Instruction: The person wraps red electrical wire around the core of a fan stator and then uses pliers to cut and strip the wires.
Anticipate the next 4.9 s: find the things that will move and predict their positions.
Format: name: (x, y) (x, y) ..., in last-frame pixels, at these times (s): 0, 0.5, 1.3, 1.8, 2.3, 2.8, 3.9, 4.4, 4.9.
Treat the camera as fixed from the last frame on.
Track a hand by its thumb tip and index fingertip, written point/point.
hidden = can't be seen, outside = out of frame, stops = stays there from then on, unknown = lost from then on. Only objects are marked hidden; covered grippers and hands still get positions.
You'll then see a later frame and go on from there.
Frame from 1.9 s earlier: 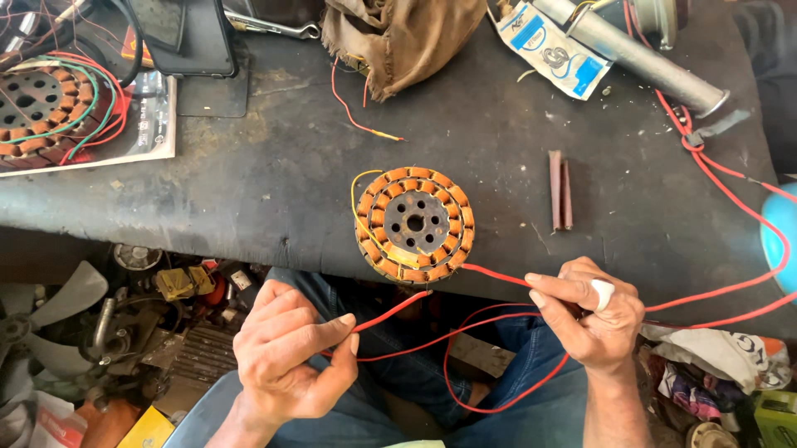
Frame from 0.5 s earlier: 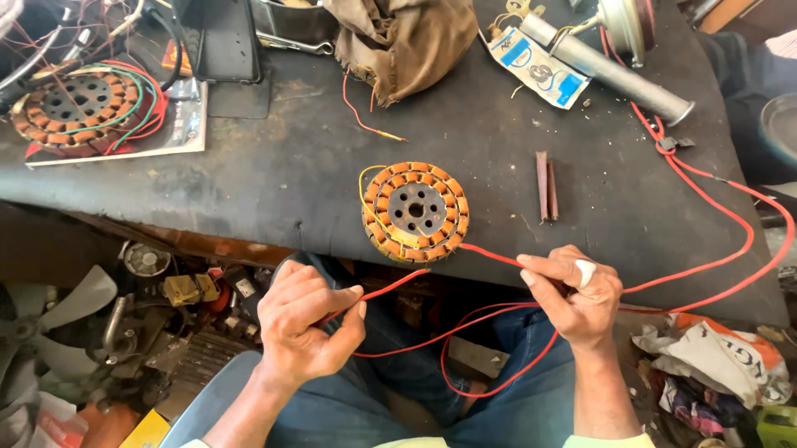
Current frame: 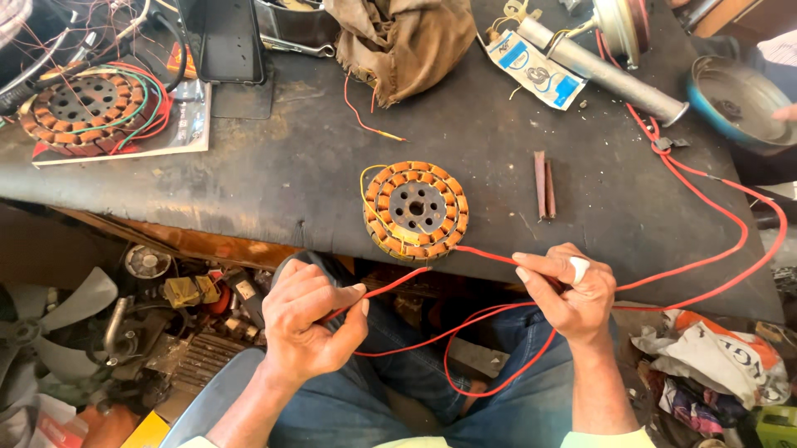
red test lead wire: (376, 292) (374, 291) (388, 302) (368, 314) (212, 298) (358, 308) (366, 272) stops
red test lead wire: (504, 259) (504, 262) (515, 251) (387, 315) (228, 290) (338, 310) (503, 264) stops
left hand: (360, 299)/(357, 295) (358, 298)/(357, 292) (369, 315)/(363, 308) (377, 356)/(388, 346) (233, 325)/(249, 319) (349, 355)/(353, 342) (348, 290)/(345, 271) stops
right hand: (524, 266)/(524, 253) (528, 273)/(524, 261) (532, 271)/(530, 255) (398, 376)/(407, 358) (326, 432)/(326, 403) (390, 367)/(385, 344) (521, 279)/(522, 262) stops

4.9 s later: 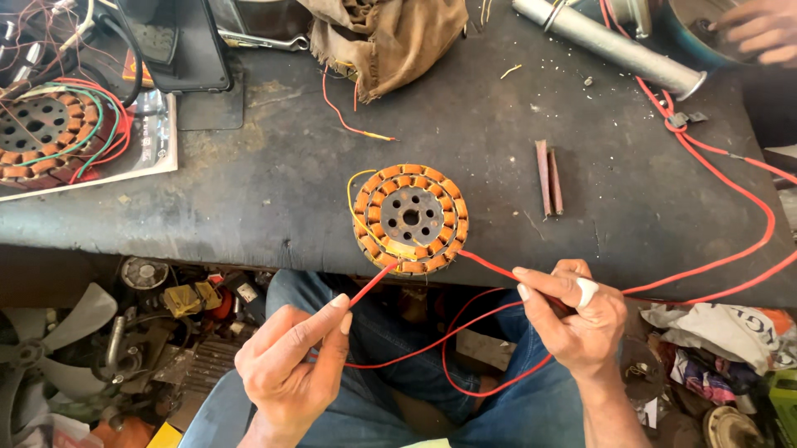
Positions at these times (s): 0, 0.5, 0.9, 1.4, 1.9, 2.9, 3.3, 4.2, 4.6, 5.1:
red test lead wire: (361, 294) (361, 294) (360, 295) (362, 294) (360, 291) (359, 289) (360, 292) (258, 356) (235, 369) (262, 374)
red test lead wire: (503, 273) (507, 266) (504, 268) (505, 266) (509, 268) (503, 267) (497, 274) (253, 347) (234, 360) (265, 369)
left hand: (343, 313)/(336, 296) (342, 313)/(336, 298) (342, 315)/(336, 298) (344, 315)/(337, 296) (342, 312)/(336, 293) (342, 313)/(336, 291) (344, 313)/(338, 294) (223, 337)/(247, 326) (159, 331)/(167, 326) (198, 335)/(210, 328)
right hand: (526, 286)/(525, 269) (527, 283)/(525, 268) (527, 282)/(526, 266) (527, 282)/(527, 267) (528, 285)/(526, 268) (525, 286)/(524, 270) (525, 290)/(526, 274) (300, 432)/(307, 365) (312, 417)/(300, 385) (363, 352)/(359, 336)

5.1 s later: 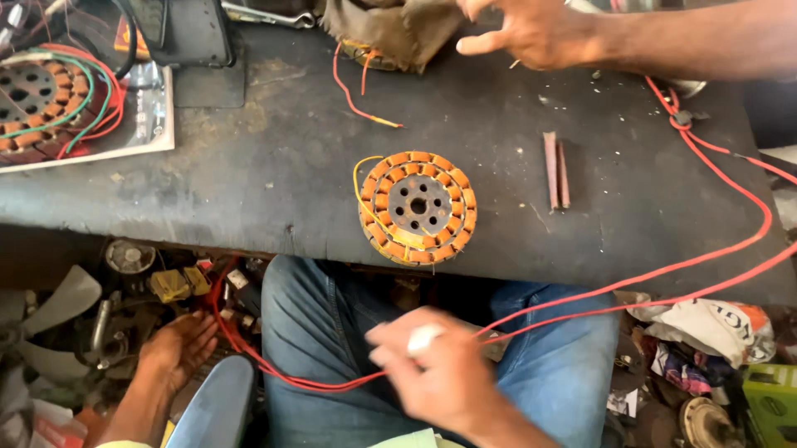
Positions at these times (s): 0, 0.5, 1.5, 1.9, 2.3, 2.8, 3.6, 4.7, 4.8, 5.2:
red test lead wire: (255, 358) (328, 396) stops
red test lead wire: (258, 353) (328, 387) stops
left hand: (190, 317)/(203, 310) (297, 246)/(262, 235) (378, 217)/(340, 196) (379, 220)/(338, 196) (379, 221)/(335, 198) (377, 223)/(335, 198) (379, 223)/(340, 198) (376, 225)/(344, 204) (377, 224)/(345, 204) (381, 229)/(348, 204)
right hand: (382, 354)/(379, 338) (462, 260)/(469, 238) (466, 258)/(460, 245) (445, 277)/(474, 253) (463, 262)/(468, 254) (467, 265)/(470, 259) (466, 292)/(461, 288) (433, 275)/(439, 272) (425, 276)/(432, 275) (471, 273)/(486, 257)

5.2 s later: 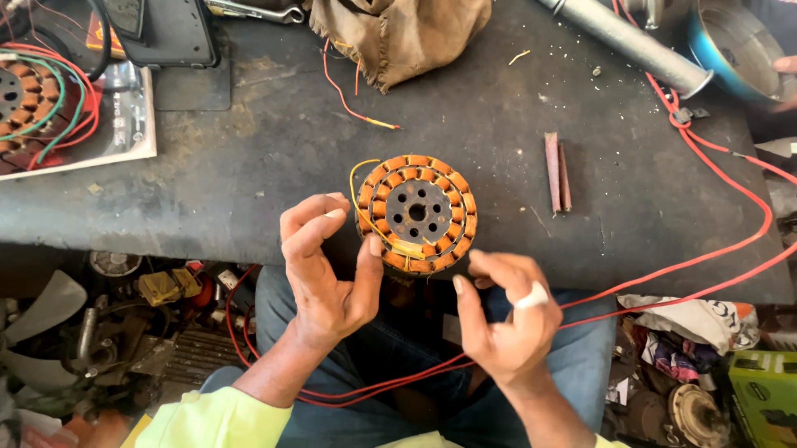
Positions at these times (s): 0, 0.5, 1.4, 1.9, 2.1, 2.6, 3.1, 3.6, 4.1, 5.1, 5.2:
folded brown sandpaper: (557, 173) (557, 173) (557, 173) (557, 173) (557, 173) (557, 173) (557, 173) (557, 173) (557, 173) (472, 278) (468, 273)
left hand: (369, 237)/(333, 217) (393, 254)/(358, 239) (426, 282)/(394, 253) (429, 281)/(400, 253) (427, 281)/(401, 254) (425, 280)/(439, 250) (435, 293)/(457, 266) (436, 280)/(447, 257) (433, 280)/(447, 254) (429, 275)/(399, 262) (428, 277)/(398, 263)
right hand: (465, 278)/(481, 262) (460, 258)/(463, 248) (468, 274)/(484, 252) (464, 268)/(513, 239) (459, 266)/(495, 246) (481, 278)/(490, 253) (474, 266)/(477, 259) (465, 274)/(473, 269) (523, 239)/(528, 239) (482, 282)/(481, 260) (469, 270)/(470, 257)

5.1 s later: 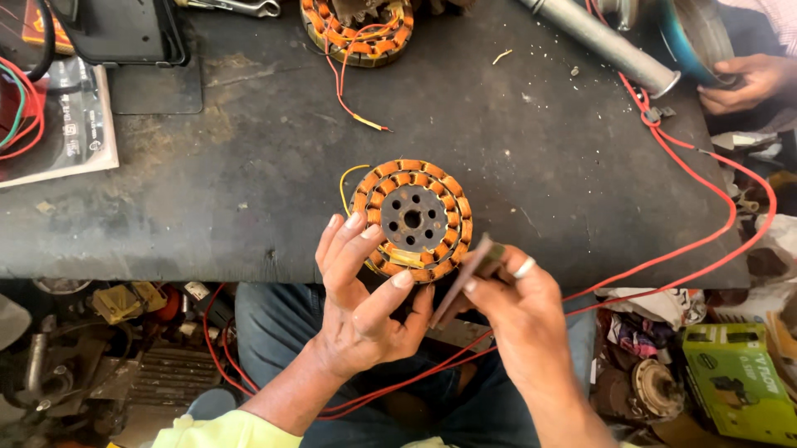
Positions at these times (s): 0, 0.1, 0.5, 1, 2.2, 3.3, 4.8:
folded brown sandpaper: (464, 279) (461, 274) (456, 268) (453, 273) (487, 276) (486, 279) (449, 275)
right hand: (476, 283)/(473, 261) (464, 272)/(464, 259) (455, 271)/(474, 237) (460, 272)/(460, 252) (478, 287)/(498, 249) (480, 283)/(501, 263) (455, 289)/(440, 283)

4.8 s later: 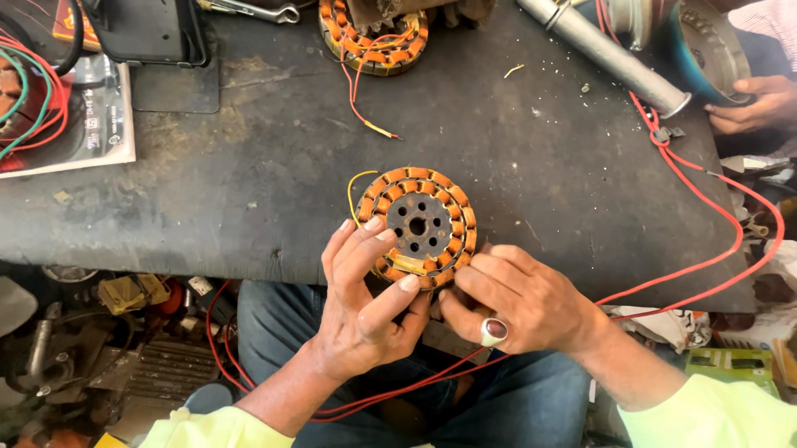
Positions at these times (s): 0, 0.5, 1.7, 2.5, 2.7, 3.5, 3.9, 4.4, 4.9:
folded brown sandpaper: (458, 284) (488, 284) (462, 281) (496, 166) stops
left hand: (423, 286)/(408, 283) (424, 284)/(408, 282) (424, 286)/(408, 279) (423, 292)/(404, 281) (428, 288)/(414, 275) (429, 297)/(457, 275) (430, 293)/(455, 271) (429, 288)/(448, 268) (428, 293)/(453, 276)
right hand: (462, 298)/(449, 291) (484, 313)/(482, 309) (468, 282)/(470, 267) (558, 186)/(605, 137) (497, 281)/(499, 259) (474, 271)/(477, 265) (467, 275)/(475, 268) (460, 278)/(472, 275) (461, 279)/(455, 285)

